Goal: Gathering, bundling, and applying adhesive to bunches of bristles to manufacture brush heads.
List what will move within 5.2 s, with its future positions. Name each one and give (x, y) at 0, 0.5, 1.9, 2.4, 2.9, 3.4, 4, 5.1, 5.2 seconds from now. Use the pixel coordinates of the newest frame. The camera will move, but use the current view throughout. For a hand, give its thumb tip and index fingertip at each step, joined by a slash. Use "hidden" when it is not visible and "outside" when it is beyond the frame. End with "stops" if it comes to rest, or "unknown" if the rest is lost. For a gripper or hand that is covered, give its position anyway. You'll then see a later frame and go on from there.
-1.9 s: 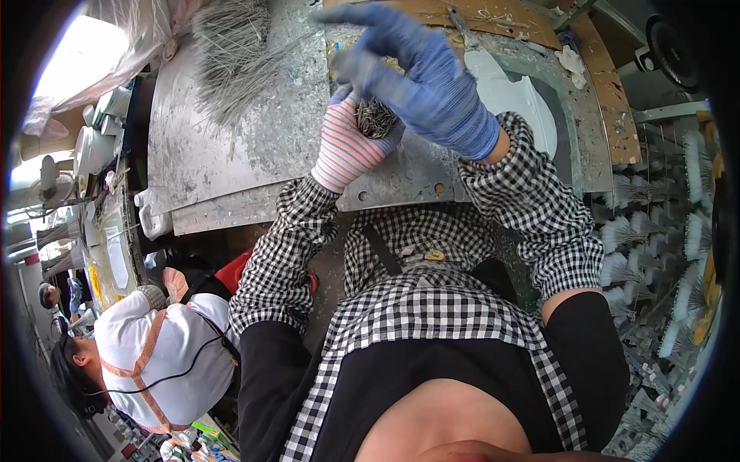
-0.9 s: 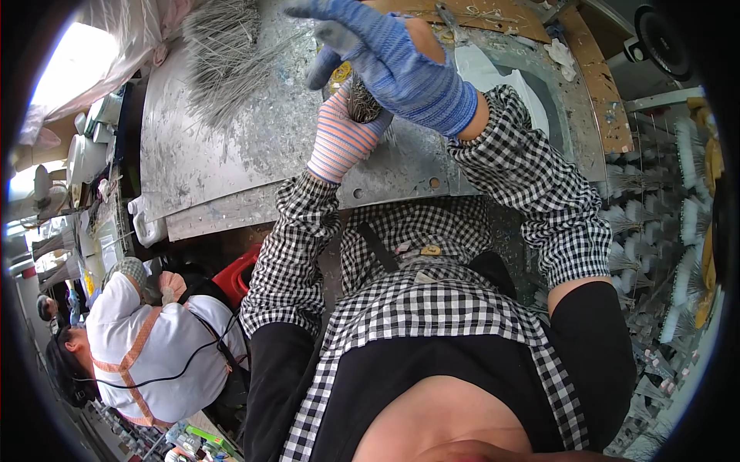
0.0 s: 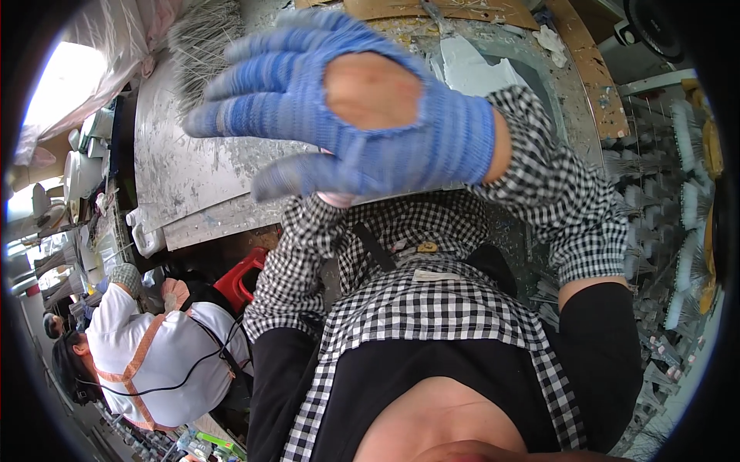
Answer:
bundle of grey bristles: (317, 140) (292, 172) (395, 198) (390, 207) (390, 196) (393, 196) (462, 131) (417, 195) (430, 193)
left hand: (392, 126)/(376, 97) (235, 157)/(248, 144) (376, 175)/(375, 144) (394, 247)/(393, 229) (399, 238)/(394, 226) (371, 240)/(371, 239) (305, 244)/(307, 248) (421, 270)/(399, 207) (385, 230)/(380, 198)
right hand: (282, 178)/(247, 120) (389, 103)/(370, 74) (386, 160)/(376, 141) (405, 259)/(399, 247) (404, 238)/(402, 231) (424, 236)/(419, 208) (458, 200)/(454, 181) (415, 251)/(410, 237) (425, 252)/(417, 235)

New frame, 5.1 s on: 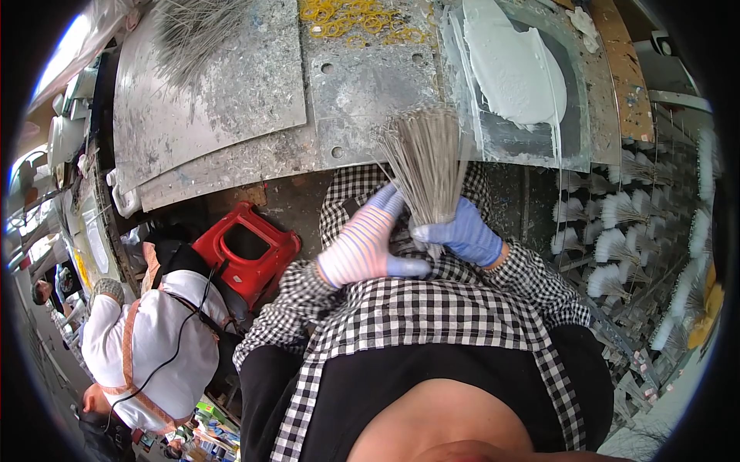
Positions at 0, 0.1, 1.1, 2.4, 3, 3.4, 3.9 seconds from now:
bundle of grey bristles: (427, 167) (442, 168) (432, 181) (400, 209) (423, 142) (408, 154) (425, 196)
left hand: (422, 254)/(403, 177) (385, 208)/(383, 167) (314, 181)/(314, 148) (306, 143)/(312, 138) (266, 145)/(289, 140) (331, 161)/(339, 144) (378, 232)/(376, 203)
right hand: (417, 233)/(412, 213) (429, 237)/(421, 213) (449, 244)/(441, 192) (437, 255)/(421, 209) (425, 226)/(413, 199) (406, 229)/(396, 197) (397, 223)/(400, 199)

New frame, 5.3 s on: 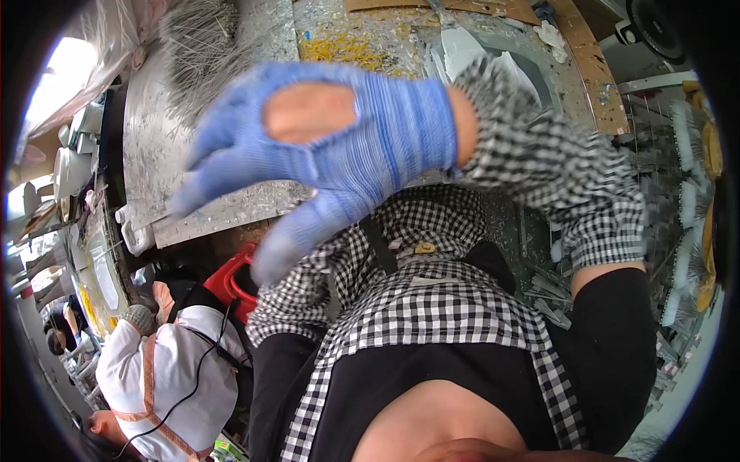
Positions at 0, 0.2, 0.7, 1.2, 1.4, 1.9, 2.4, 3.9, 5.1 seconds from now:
bundle of grey bristles: hidden hidden (327, 160) (382, 165) (388, 184) (384, 199) (387, 194) (391, 170) (411, 139)
left hand: (344, 134)/(335, 133) (357, 135)/(356, 138) (376, 146)/(358, 122) (379, 184)/(373, 139) (377, 180)/(373, 145) (392, 236)/(388, 216) (395, 237)/(389, 222) (370, 227)/(374, 236) (301, 236)/(311, 236)
right hand: (295, 229)/(228, 178) (299, 231)/(254, 178) (368, 192)/(352, 124) (375, 186)/(367, 146) (380, 186)/(362, 154) (393, 248)/(386, 235) (393, 233)/(388, 226) (398, 213)/(398, 193) (415, 193)/(412, 176)

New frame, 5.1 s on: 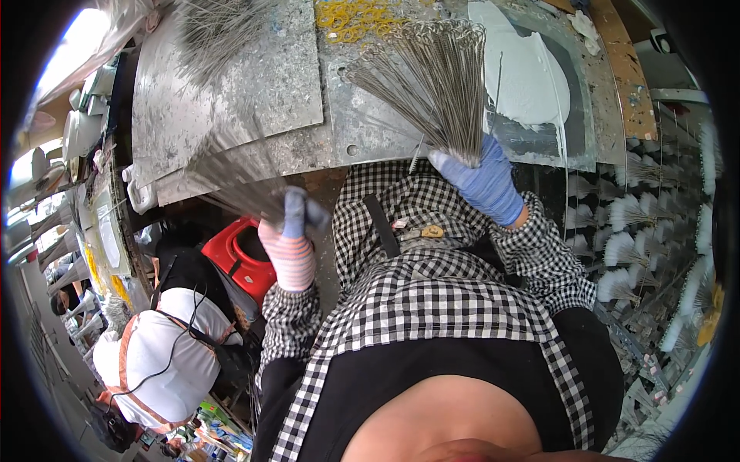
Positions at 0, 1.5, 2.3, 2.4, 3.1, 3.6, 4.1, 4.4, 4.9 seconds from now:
bundle of grey bristles: (437, 92) (444, 111) (450, 101) (438, 109) (435, 118) (394, 156) (387, 163) (385, 167) (393, 160)
left hand: (293, 194)/(306, 195) (381, 158)/(371, 139) (308, 189)/(308, 184) (325, 188)/(326, 183) (370, 196)/(361, 179) (392, 182)/(412, 180) (376, 191)/(407, 185) (429, 225)/(420, 200) (429, 240)/(396, 184)
right hand: (436, 157)/(434, 139) (438, 190)/(425, 161) (448, 157)/(450, 150) (437, 167)/(438, 159) (412, 179)/(419, 174) (395, 206)/(388, 178) (391, 226)/(385, 186) (385, 230)/(381, 187) (393, 218)/(387, 203)

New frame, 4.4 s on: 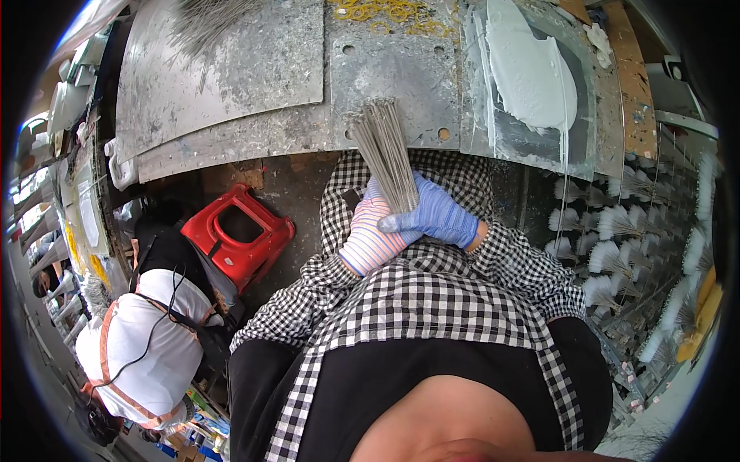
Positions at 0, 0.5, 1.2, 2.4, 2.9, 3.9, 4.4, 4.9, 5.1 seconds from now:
bundle of grey bristles: (385, 156) (394, 150) (385, 161) (355, 143) (373, 95) (388, 137) (383, 151) (423, 157) (422, 99)
left hand: (425, 220)/(416, 192) (426, 236)/(395, 175) (379, 222)/(375, 172) (373, 103)/(375, 99) (422, 102)/(425, 80) (433, 148)/(445, 117) (422, 160)/(443, 137) (435, 141)/(450, 115) (458, 118)/(443, 86)
right hand: (383, 225)/(379, 177) (391, 211)/(384, 193) (395, 215)/(392, 210) (429, 181)/(403, 164) (475, 70)/(461, 35) (498, 119)/(491, 111) (491, 94)/(478, 137) (463, 121)/(469, 128) (459, 87)/(463, 71)

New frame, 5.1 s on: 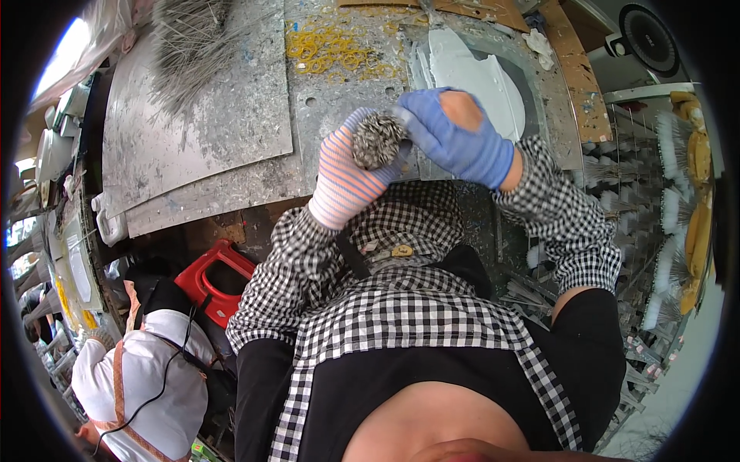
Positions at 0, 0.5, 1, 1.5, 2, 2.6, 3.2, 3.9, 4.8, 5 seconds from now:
bundle of grey bristles: (377, 141) (359, 137) (343, 134) (332, 165) (390, 204) (389, 177) (383, 176) (387, 219) (351, 121) (344, 102)
left hand: (409, 152)/(393, 127) (405, 145)/(396, 118) (391, 137)/(368, 108) (363, 160)/(363, 141) (295, 245)/(266, 213) (356, 240)/(354, 223) (398, 221)/(404, 199) (439, 239)/(457, 174) (372, 103)/(377, 95) (349, 94)/(360, 88)
right hand: (402, 127)/(405, 112) (295, 187)/(240, 152) (358, 179)/(346, 103) (350, 202)/(364, 123) (398, 231)/(386, 219) (387, 230)/(382, 227) (381, 250)/(372, 237) (401, 193)/(381, 161) (291, 216)/(237, 139) (324, 159)/(287, 42)

